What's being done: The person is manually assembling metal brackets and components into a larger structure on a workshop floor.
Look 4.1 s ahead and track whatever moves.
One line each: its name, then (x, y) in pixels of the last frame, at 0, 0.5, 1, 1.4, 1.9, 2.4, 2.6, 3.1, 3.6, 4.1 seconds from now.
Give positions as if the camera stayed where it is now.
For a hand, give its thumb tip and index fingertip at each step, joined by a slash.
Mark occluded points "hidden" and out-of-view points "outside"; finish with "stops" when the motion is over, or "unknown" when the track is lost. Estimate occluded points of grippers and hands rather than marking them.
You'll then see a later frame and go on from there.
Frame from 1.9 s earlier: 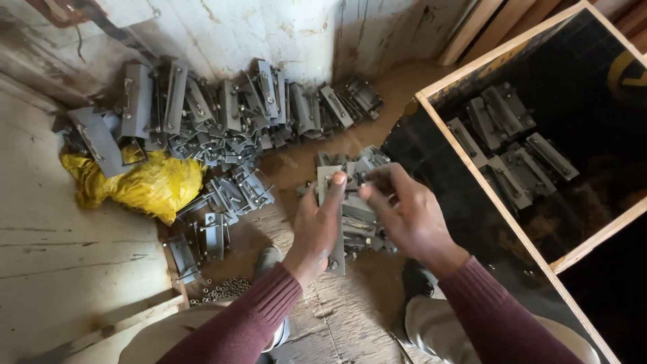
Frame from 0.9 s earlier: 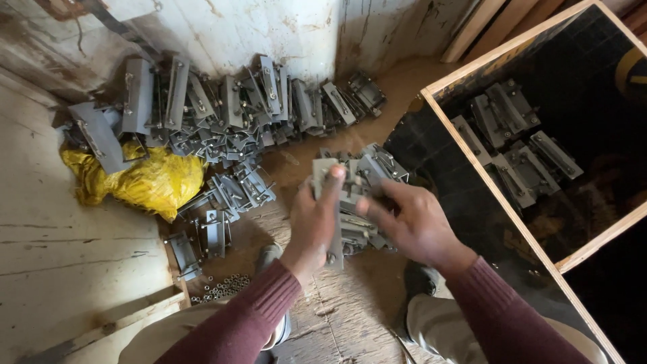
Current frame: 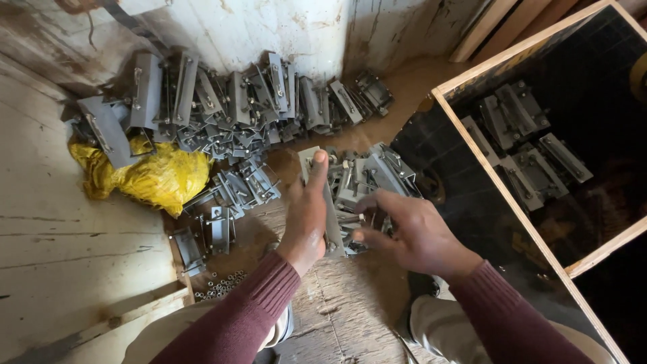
grey metal angle bracket with bolts: (323, 202) (328, 203) (318, 201) (315, 201) (318, 205) (324, 200) (326, 202) (329, 200) (324, 195) (349, 127)
left hand: (325, 147)/(312, 170) (335, 147)/(332, 163) (293, 148)/(320, 177) (284, 148)/(326, 180) (287, 152)/(333, 183) (275, 154)/(337, 175) (278, 155)/(349, 168) (297, 157)/(346, 157) (294, 171)/(346, 135) (318, 101)/(372, 48)
right hand: (352, 229)/(360, 218) (360, 219)/(375, 227) (358, 255)/(355, 227) (348, 258)/(356, 231) (358, 244)/(372, 255) (350, 263)/(360, 239) (357, 258)/(365, 249) (351, 252)/(367, 250) (348, 256)/(358, 239) (382, 198)/(392, 185)

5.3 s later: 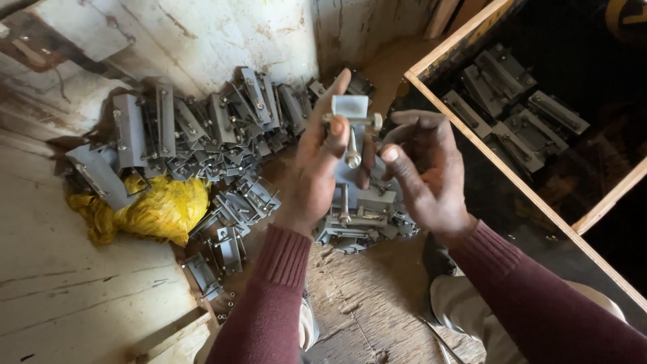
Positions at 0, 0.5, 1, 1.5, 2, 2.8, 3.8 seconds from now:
grey metal angle bracket with bolts: (349, 152) (365, 163) (367, 167) (370, 167) (366, 164) (367, 165) (351, 171)
left hand: (334, 126)/(344, 77) (361, 138)/(367, 94) (366, 140)/(371, 102) (364, 136)/(368, 102) (363, 139)/(372, 105) (367, 140)/(381, 109) (340, 142)/(375, 114)
right hand: (386, 151)/(398, 122) (400, 136)/(393, 162) (392, 139)/(387, 146) (398, 124)/(381, 169) (381, 140)/(379, 157) (385, 138)/(380, 154) (413, 126)/(375, 175)

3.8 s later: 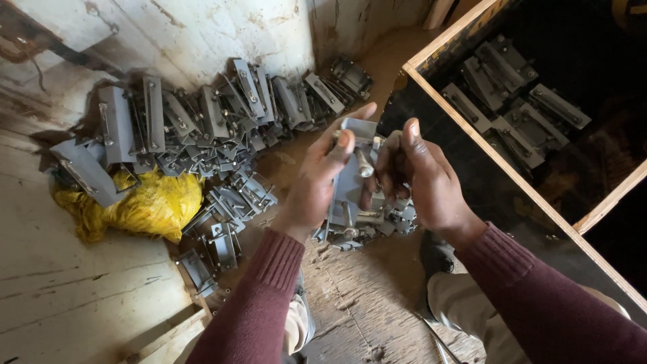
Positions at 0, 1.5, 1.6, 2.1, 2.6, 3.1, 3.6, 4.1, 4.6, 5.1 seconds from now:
grey metal angle bracket with bolts: (351, 170) (317, 168) (297, 171) (289, 196) (295, 197) (292, 197) (292, 197) hidden hidden hidden
grey metal angle bracket with bolts: (257, 193) (257, 193) (257, 193) (257, 193) (257, 193) (248, 186) (265, 191) (270, 187) (332, 238) (315, 218)
left hand: (339, 136)/(376, 107) (291, 119)/(318, 115) (275, 121)/(287, 124) (312, 206)/(294, 183) (307, 200)/(313, 188) (265, 190)/(263, 193) (266, 202)/(254, 191) (248, 174)/(233, 181) (317, 194)/(319, 174) (342, 174)/(325, 176)
right hand: (416, 119)/(375, 171) (355, 180)/(356, 193) (354, 188)/(352, 191) (343, 200)/(345, 197) (337, 211)/(338, 214) (340, 238)/(340, 234) (323, 236)/(332, 236) (337, 177)/(335, 186) (335, 215)/(335, 220) (333, 218)/(326, 192)

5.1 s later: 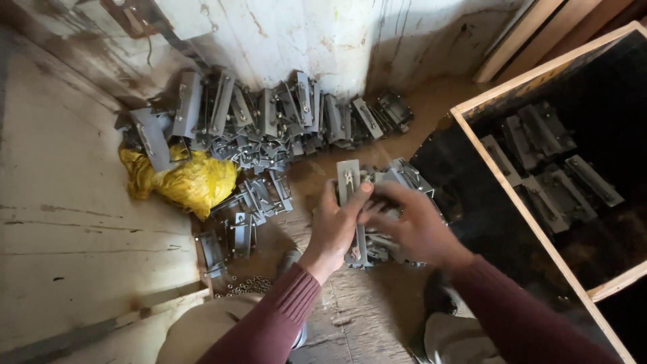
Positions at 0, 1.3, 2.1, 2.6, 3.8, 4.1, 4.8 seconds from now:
grey metal angle bracket with bolts: (352, 210) (344, 217) (348, 223) (348, 226) (347, 225) (325, 216) (319, 213)
left hand: (378, 183)/(360, 183) (363, 198)/(358, 195) (373, 205)/(365, 207) (368, 205)/(363, 206) (366, 207)/(361, 206) (333, 189)/(329, 187) (330, 188)/(327, 193)
right hand: (361, 220)/(359, 197) (380, 202)/(387, 226) (387, 192)/(384, 216) (389, 193)/(388, 231) (388, 194)/(389, 233) (366, 244)/(369, 231) (357, 239)/(360, 229)

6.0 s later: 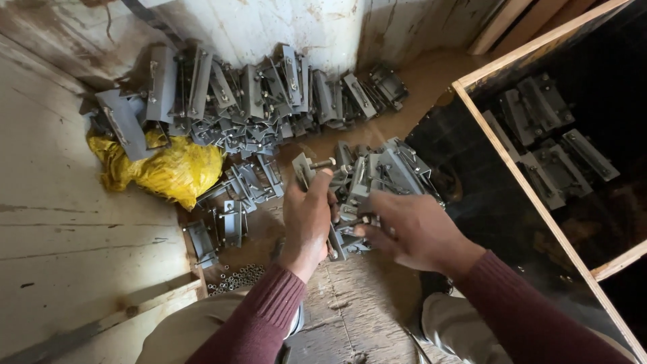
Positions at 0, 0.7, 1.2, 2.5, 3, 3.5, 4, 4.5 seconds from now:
grey metal angle bracket with bolts: (319, 205) (323, 207) (321, 208) (354, 223) stops
left hand: (325, 175)/(323, 177) (333, 179)/(330, 182) (329, 179)/(329, 183) (354, 174)/(369, 201) (356, 172)/(373, 200) (358, 171)/(372, 202) (364, 179)/(372, 198) (352, 179)/(359, 200)
right hand: (359, 228)/(372, 227) (356, 228)/(377, 231) (356, 233)/(373, 230) (389, 172)/(380, 203) (372, 192)/(376, 189) (379, 179)/(386, 205) (381, 176)/(381, 212) (371, 187)/(378, 210)

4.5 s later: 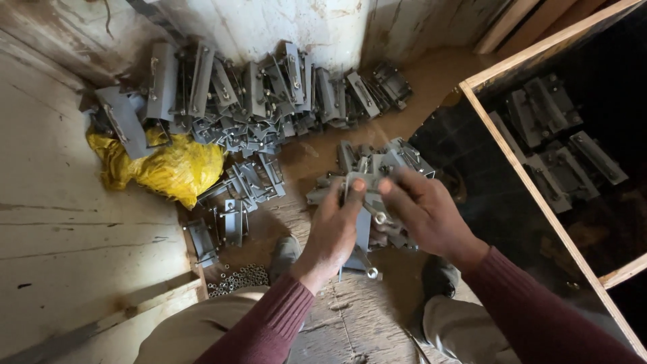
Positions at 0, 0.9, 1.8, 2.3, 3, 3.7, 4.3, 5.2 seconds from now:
grey metal angle bracket with bolts: (359, 224) (324, 205) (322, 201) (324, 205) (322, 206) (326, 208) (326, 206) (370, 182)
left hand: (355, 179)/(362, 201) (289, 160)/(319, 171) (280, 161)/(314, 165) (283, 157)/(320, 171) (284, 162)/(324, 174) (289, 162)/(327, 179) (287, 159)/(327, 174) (349, 209)/(367, 222)
right hand: (375, 187)/(381, 211) (364, 238)/(362, 230) (362, 235)/(376, 240) (363, 222)/(378, 238) (360, 230)/(378, 237) (358, 225)/(376, 234) (376, 191)/(363, 223) (385, 187)/(368, 164)

